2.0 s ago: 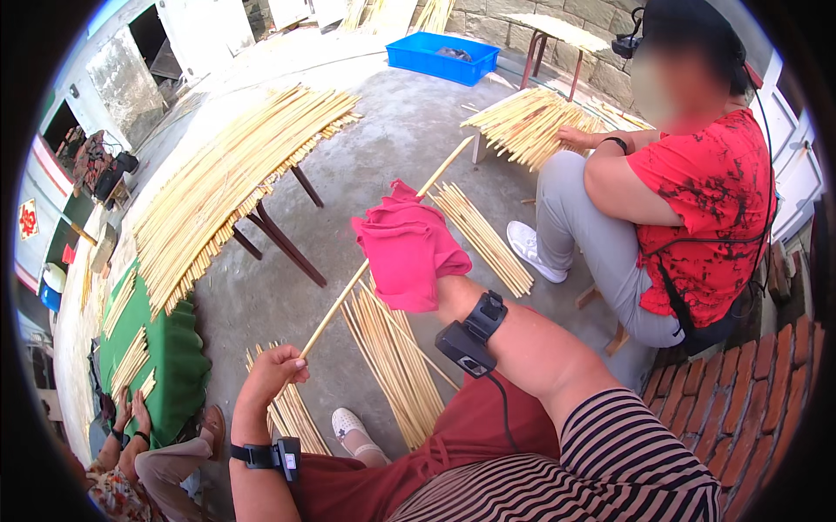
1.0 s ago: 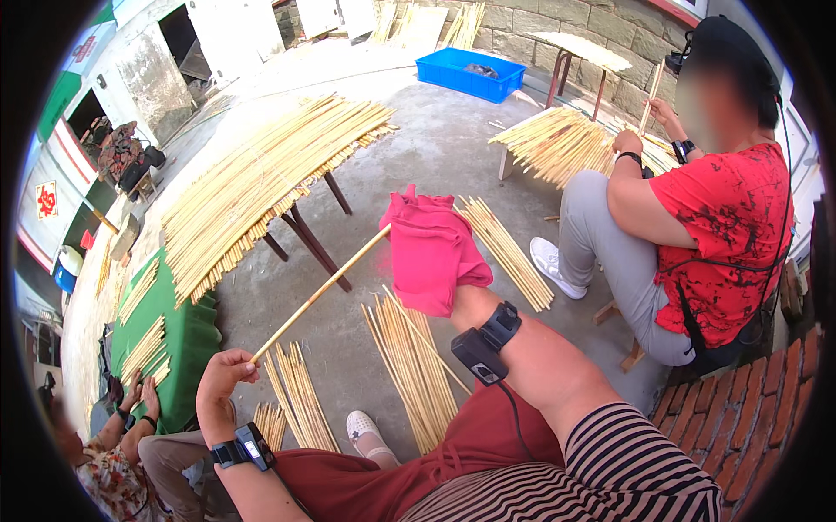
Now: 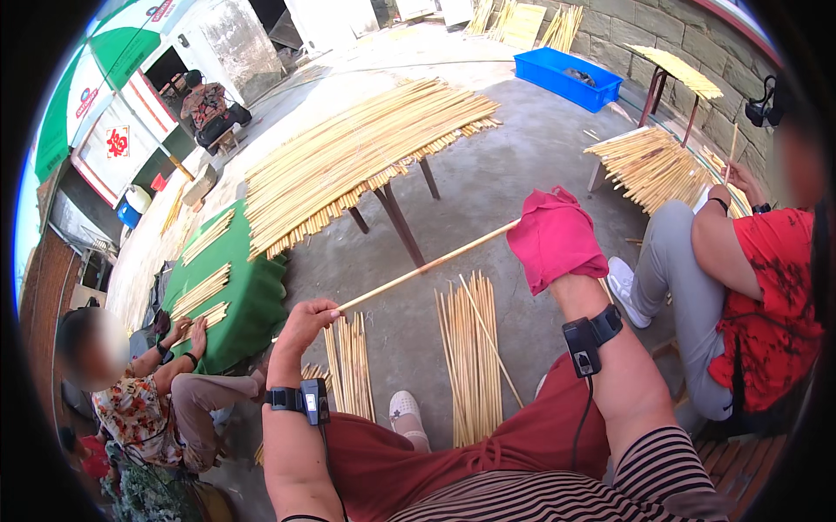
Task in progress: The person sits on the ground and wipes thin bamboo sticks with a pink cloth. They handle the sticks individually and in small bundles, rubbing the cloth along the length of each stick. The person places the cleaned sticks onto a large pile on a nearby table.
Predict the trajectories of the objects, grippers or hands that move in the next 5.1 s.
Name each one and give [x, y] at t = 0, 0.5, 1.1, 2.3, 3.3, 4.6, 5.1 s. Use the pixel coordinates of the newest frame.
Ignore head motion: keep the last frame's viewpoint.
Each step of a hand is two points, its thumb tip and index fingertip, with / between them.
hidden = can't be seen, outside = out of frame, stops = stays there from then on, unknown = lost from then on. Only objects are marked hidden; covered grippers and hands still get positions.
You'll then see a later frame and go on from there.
pink cloth: [556, 239] [471, 316] [542, 256] [551, 244] [554, 235] [512, 264] [537, 246]
thin bamboo stick: [428, 266] [500, 230] [437, 266] [399, 234] [382, 217] [452, 274] [394, 246]
left hand: [338, 310]/[342, 311] [433, 305]/[436, 308] [341, 320]/[341, 317] [330, 307]/[334, 308] [333, 299]/[337, 306] [408, 309]/[409, 308] [362, 294]/[367, 295]
right hand: [523, 223]/[533, 215] [429, 316]/[433, 309] [509, 247]/[516, 235] [526, 229]/[530, 223] [518, 220]/[528, 213] [477, 261]/[482, 253] [508, 237]/[513, 229]

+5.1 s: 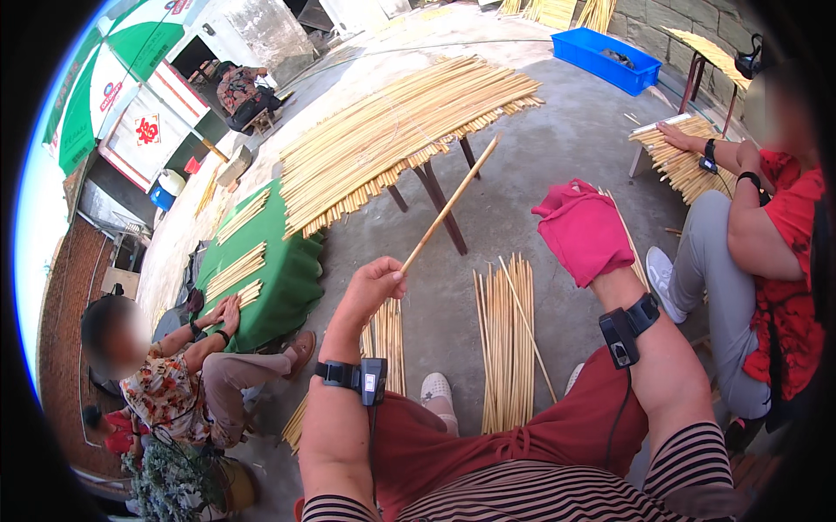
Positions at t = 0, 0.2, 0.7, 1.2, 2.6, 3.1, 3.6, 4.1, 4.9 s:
pink cloth: [583, 231] [542, 258] [583, 224] [566, 239] [531, 273] [559, 259] [606, 223] [532, 256] [523, 262]
thin bamboo stick: [435, 226] [478, 254] [435, 254] [461, 273] [480, 232] [533, 266] [406, 232] [501, 252] [480, 267]
left hand: [402, 274]/[407, 275] [458, 282]/[463, 285] [419, 281]/[421, 286] [486, 285]/[489, 284] [486, 244]/[480, 244] [500, 283]/[499, 293] [393, 277]/[393, 281] [509, 274]/[500, 269] [486, 271]/[473, 253]
right hand: [554, 220]/[559, 212] [510, 257]/[513, 247] [562, 205]/[566, 196] [554, 219]/[557, 192] [490, 282]/[497, 273] [563, 218]/[553, 224] [585, 216]/[591, 206] [493, 251]/[502, 247] [495, 231]/[488, 232]

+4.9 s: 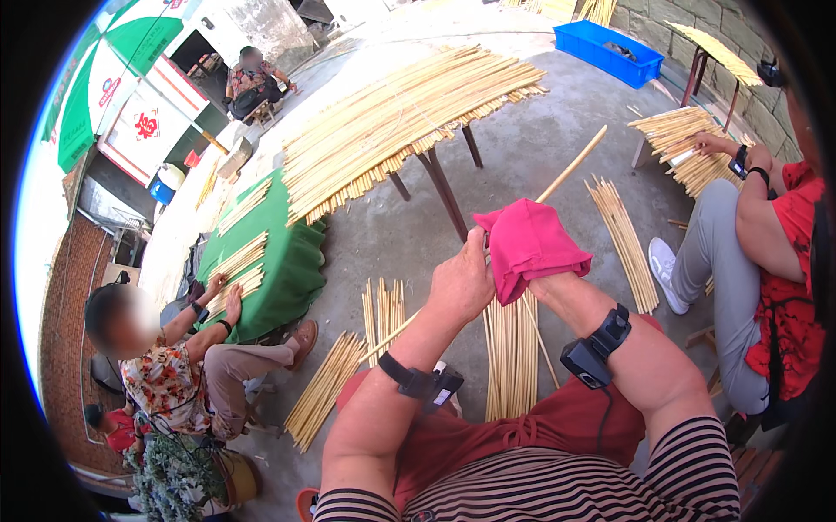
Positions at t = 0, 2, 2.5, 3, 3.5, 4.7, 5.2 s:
pink cloth: [529, 245] [511, 263] [549, 231] [595, 205] [598, 220] [704, 243] [692, 254]
thin bamboo stick: [486, 251] [441, 223] [385, 223] [352, 249] [435, 243] [483, 327] hidden
left hand: [491, 255]/[479, 236] [451, 225]/[466, 216] [240, 216]/[253, 211] [232, 235]/[242, 223] [437, 237]/[450, 243] [494, 314]/[490, 315] [537, 351]/[546, 347]
right hand: [501, 215]/[494, 216] [470, 259]/[472, 258] [526, 243]/[522, 231] [583, 186]/[574, 186] [569, 229]/[564, 216] [736, 230]/[716, 201] unknown

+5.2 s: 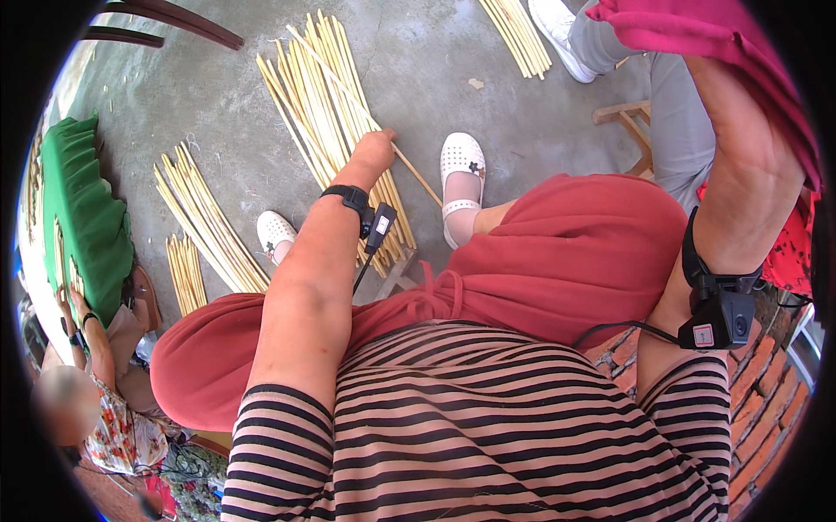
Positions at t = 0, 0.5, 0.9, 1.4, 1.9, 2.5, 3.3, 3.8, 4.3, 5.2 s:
pink cloth: [721, 51] [676, 46] [520, 18] [464, 110] [656, 119] [739, 85] [704, 32] [580, 19] outside [231, 45]
thin bamboo stick: [370, 120] [368, 124] [385, 223] [196, 153] [319, 173] hidden hidden hidden hidden hidden
bundle of bamboo sticks: [334, 130] [334, 130] [334, 130] [334, 130] [334, 130] [347, 128] [331, 153] [391, 90] [126, 108] [268, 247]
left hand: [383, 147]/[394, 137] [374, 129]/[366, 128] [321, 85]/[341, 72] [80, 110]/[107, 86] [319, 117]/[311, 118] [382, 153]/[329, 138] [340, 157]/[302, 140] [400, 130]/[371, 84] [302, 172]/[302, 74] [312, 82]/[329, 75]

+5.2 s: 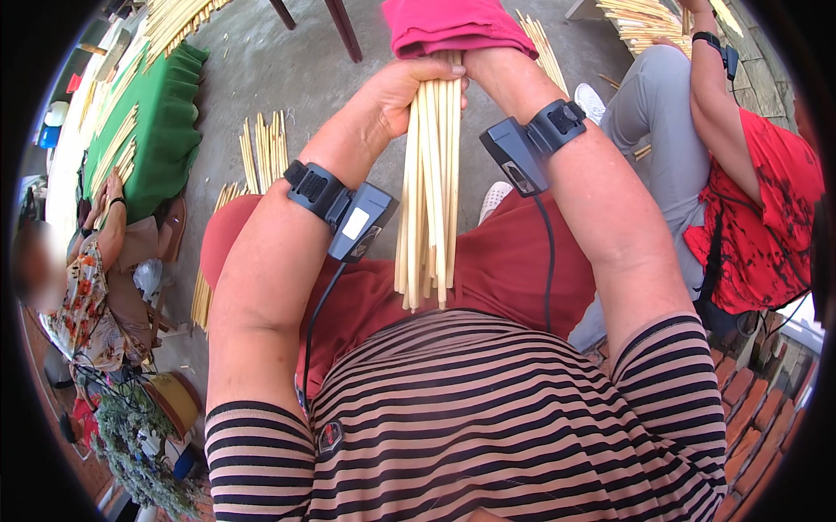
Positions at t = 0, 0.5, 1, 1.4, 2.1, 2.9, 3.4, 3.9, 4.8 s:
pink cloth: [455, 26] [463, 33] [453, 108] [469, 103] [481, 117] [496, 80] [450, 118] [465, 154] [429, 132]
bundle of bamboo sticks: [435, 98] [423, 77] [416, 76] [423, 65] [453, 69] [339, 5] outside outside outside
left hand: [458, 68]/[463, 72] [452, 34]/outside [427, 102]/[424, 89] [425, 92]/[420, 75] [442, 93]/[447, 83] outside outside outside outside
right hand: outside/[422, 8] [413, 3]/outside [412, 116]/[419, 101] [414, 107]/[420, 82] [448, 122]/[454, 111] [414, 92]/[430, 67] [398, 125]/[412, 110] [409, 149]/[390, 144] [364, 156]/[395, 140]

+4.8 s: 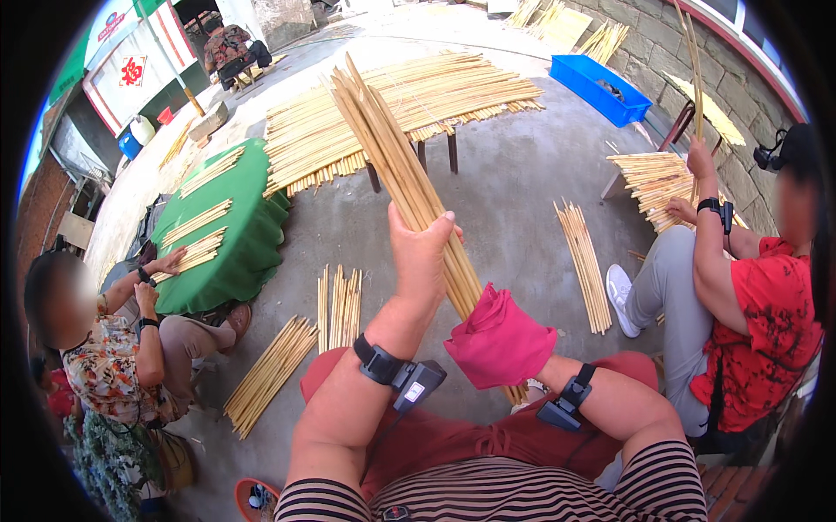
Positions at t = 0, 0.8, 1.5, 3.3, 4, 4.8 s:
pink cloth: [500, 339] [499, 353] [493, 350] [487, 327] [497, 322] [462, 306]
bundle of bamboo sticks: [428, 224] [426, 259] [424, 228] [443, 268] [458, 263] [422, 239]
left hand: [451, 215]/[424, 199] [413, 192]/[400, 175] [444, 242]/[455, 200] [458, 275]/[459, 255] [447, 222]/[473, 179] [425, 197]/[404, 184]
right hand: [453, 351]/[476, 342] [455, 359]/[467, 335] [453, 378]/[468, 359] [462, 337]/[450, 299] [465, 333]/[457, 287] [421, 316]/[429, 293]

